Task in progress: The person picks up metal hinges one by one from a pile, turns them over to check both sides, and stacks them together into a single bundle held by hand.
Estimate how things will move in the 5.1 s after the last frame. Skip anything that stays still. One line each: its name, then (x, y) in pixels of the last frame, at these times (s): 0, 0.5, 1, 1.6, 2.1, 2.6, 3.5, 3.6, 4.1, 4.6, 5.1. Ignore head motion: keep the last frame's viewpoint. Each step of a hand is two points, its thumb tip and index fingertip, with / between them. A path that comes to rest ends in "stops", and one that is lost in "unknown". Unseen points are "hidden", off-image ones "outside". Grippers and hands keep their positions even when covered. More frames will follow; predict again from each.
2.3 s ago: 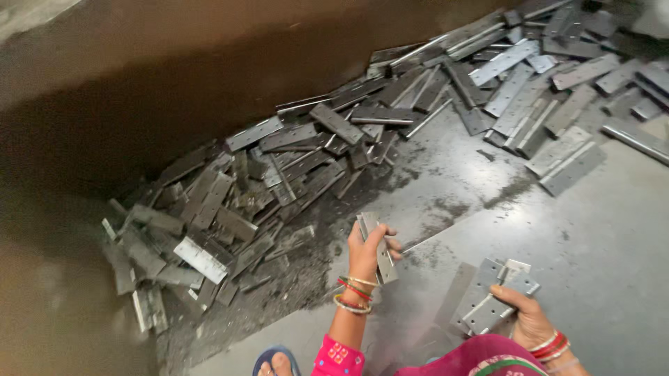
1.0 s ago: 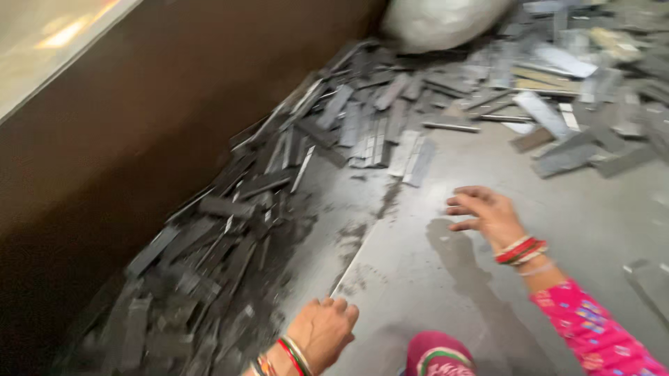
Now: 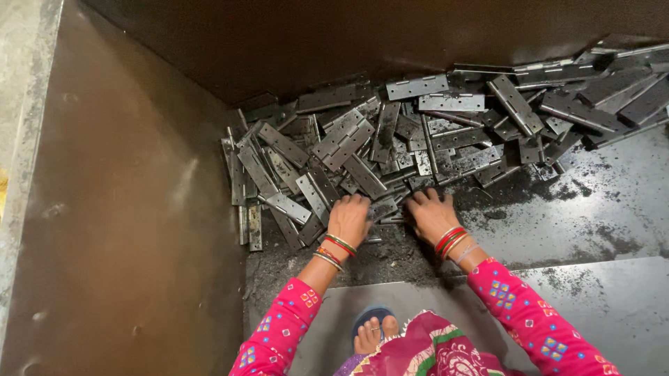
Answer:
stack of metal hinges: (380, 209) (386, 209) (365, 205) (346, 214) (358, 234) (368, 250) (344, 259) (343, 260) (346, 258) (330, 264) (328, 264)
metal hinge: (421, 185) (426, 186) (421, 199) (454, 208) (452, 213) hidden hidden hidden hidden hidden hidden
metal hinge: hidden hidden (391, 215) (391, 215) (391, 215) (391, 215) (394, 212) (396, 212) (414, 210) hidden hidden
metal hinge: hidden hidden hidden hidden hidden hidden hidden hidden hidden (368, 232) (381, 226)
left hand: (369, 223)/(366, 207) (379, 215)/(373, 205) (356, 211)/(355, 205) (355, 212)/(354, 207) (351, 203)/(363, 213) (376, 233)/(379, 230) (346, 236)/(347, 238) (345, 238)/(346, 238) (350, 238)/(352, 235) (327, 245)/(329, 246) (323, 245)/(326, 245)
right hand: (411, 218)/(404, 198) (415, 228)/(412, 196) (410, 236)/(418, 204) (461, 219)/(461, 213) (458, 209)/(463, 205) (404, 222)/(397, 206) (414, 221)/(403, 210) (412, 226)/(410, 214) (407, 220)/(416, 215) (375, 249)/(377, 233) (402, 241)/(403, 232)

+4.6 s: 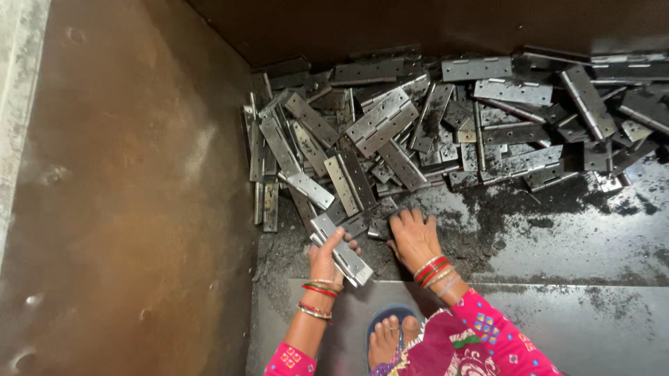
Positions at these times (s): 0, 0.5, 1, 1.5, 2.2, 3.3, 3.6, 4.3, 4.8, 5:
stack of metal hinges: (341, 251) (339, 251) (364, 247) (337, 249) (344, 250) (331, 260) (334, 260) (340, 266) (331, 265) (332, 263)
metal hinge: (385, 221) (404, 219) (398, 231) hidden hidden hidden hidden hidden hidden hidden
metal hinge: (349, 182) (349, 182) (349, 182) (344, 173) (362, 223) hidden hidden hidden hidden hidden
metal hinge: hidden hidden hidden hidden hidden (380, 218) (392, 229) hidden hidden hidden
metal hinge: hidden hidden hidden hidden hidden (348, 206) (348, 206) (347, 206) (347, 216) (349, 229)
left hand: (340, 231)/(341, 232) (337, 231)/(339, 231) (362, 232)/(365, 223) (335, 234)/(335, 226) (337, 238)/(343, 228) (320, 248)/(330, 236) (319, 244)/(333, 234) (327, 255)/(342, 242) (319, 253)/(330, 240) (315, 251)/(330, 239)
right hand: (390, 240)/(394, 223) (425, 237)/(428, 227) (406, 226)/(404, 222) (332, 190)/(354, 178) (375, 232)/(375, 219) (391, 228)/(387, 213) (403, 231)/(393, 215) (357, 225)/(348, 209) (352, 214)/(347, 208) (368, 225)/(362, 222)

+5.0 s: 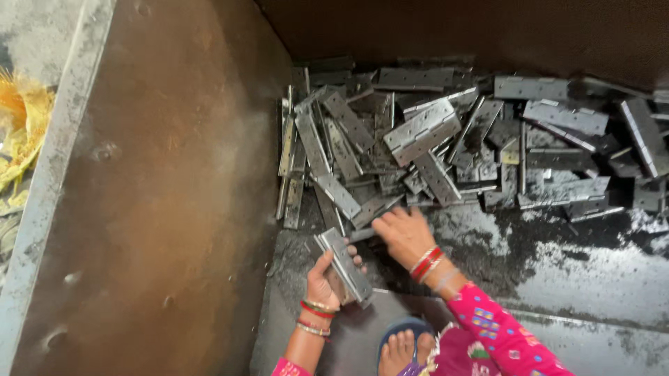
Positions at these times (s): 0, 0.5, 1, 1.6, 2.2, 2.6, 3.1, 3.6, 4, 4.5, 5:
stack of metal hinges: (344, 265) (346, 263) (362, 263) (368, 258) (359, 260) (365, 261) (419, 242) (609, 327) hidden hidden hidden
metal hinge: (366, 233) (401, 227) hidden hidden hidden hidden hidden hidden hidden hidden hidden
metal hinge: (436, 178) (436, 178) (433, 174) (416, 204) (440, 217) (470, 238) hidden hidden hidden hidden hidden
left hand: (329, 251)/(345, 240) (337, 249)/(352, 235) (346, 253)/(367, 238) (357, 249)/(372, 241) (351, 248)/(368, 241) (352, 248)/(369, 240) (422, 265)/(413, 229) (511, 333)/(541, 301) (451, 324)/(470, 297) (436, 257)/(439, 239) outside
right hand: (386, 231)/(380, 228) (404, 234)/(409, 225) (420, 204)/(448, 188) (402, 198)/(448, 177) (439, 223)/(440, 200) (477, 221)/(475, 209) (436, 240)/(436, 230) outside outside (551, 220)/(566, 179) (536, 255)/(551, 255)

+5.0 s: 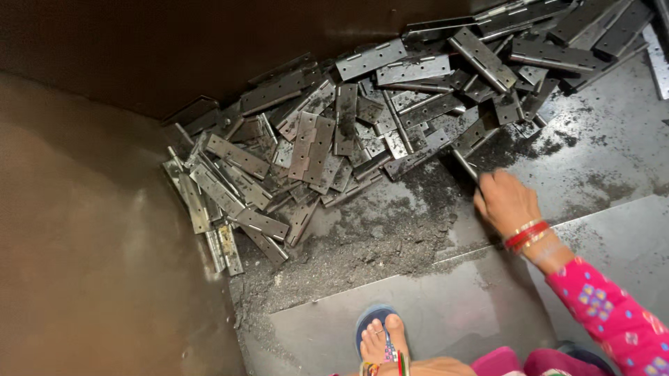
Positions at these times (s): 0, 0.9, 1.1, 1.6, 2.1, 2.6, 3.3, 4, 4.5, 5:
bundle of metal hinges: (466, 169) (357, 231) (462, 212) (265, 306) (374, 226) (371, 224) (400, 219) (427, 215) (407, 209) (388, 190)
left hand: (457, 362)/(463, 338) (432, 336)/(409, 310) outside (452, 350)/(449, 329) (282, 206)/(258, 222) (285, 221)/(272, 221) (338, 218)/(322, 208) (353, 149)/(304, 100) (361, 200)/(327, 162) (351, 187)/(321, 170)
right hand: (472, 191)/(483, 185) (380, 253)/(385, 249) (469, 231)/(476, 223) (287, 309)/(288, 300) (392, 236)/(394, 226) (388, 233)/(391, 224) (403, 224)/(409, 217) (417, 214)/(411, 208) (396, 206)/(395, 198) (368, 184)/(381, 167)

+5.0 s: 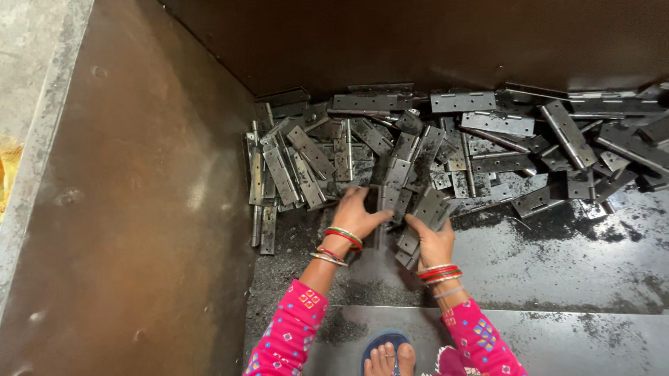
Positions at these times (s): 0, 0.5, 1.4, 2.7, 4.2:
bundle of metal hinges: (425, 227) (428, 240) (416, 290) (479, 246) (498, 257)
left hand: (390, 212)/(366, 188) (405, 220)/(376, 208) (414, 292)/(404, 267) (455, 259)/(469, 215) (484, 269)/(506, 239)
right hand: (409, 214)/(426, 203) (420, 227)/(424, 221) (426, 287)/(421, 280) (469, 272)/(482, 231) (484, 276)/(500, 246)

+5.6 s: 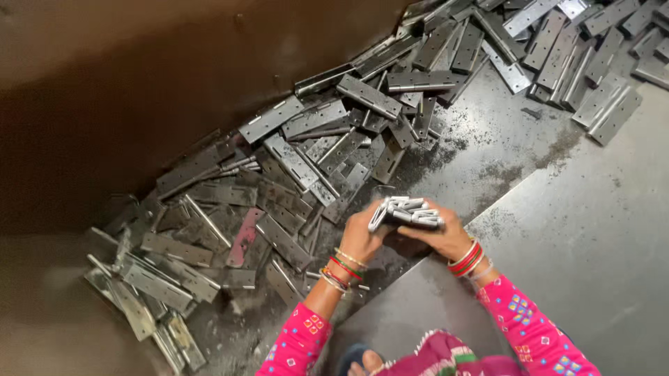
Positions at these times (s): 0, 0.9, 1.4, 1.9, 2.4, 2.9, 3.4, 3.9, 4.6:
bundle of metal hinges: (406, 214) outside hidden hidden hidden hidden hidden hidden hidden
metal hinge: hidden hidden hidden (380, 271) (388, 234) (409, 229) (403, 218) stops
metal hinge: hidden hidden hidden (356, 283) (351, 239) hidden hidden hidden hidden
left hand: (392, 223)/(396, 197) (372, 259)/(372, 231) (324, 276)/(335, 251) (334, 271)/(339, 266) (337, 256)/(340, 247) (317, 245)/(284, 237) (293, 239)/(277, 233) (292, 236)/(277, 232) (301, 255)/(293, 249)
right hand: (402, 234)/(399, 208) outside (508, 164)/(521, 147) (385, 258)/(383, 240) (398, 242)/(399, 223) (406, 233)/(405, 217) (404, 227)/(412, 222) (402, 224)/(411, 220) (398, 223)/(402, 217)

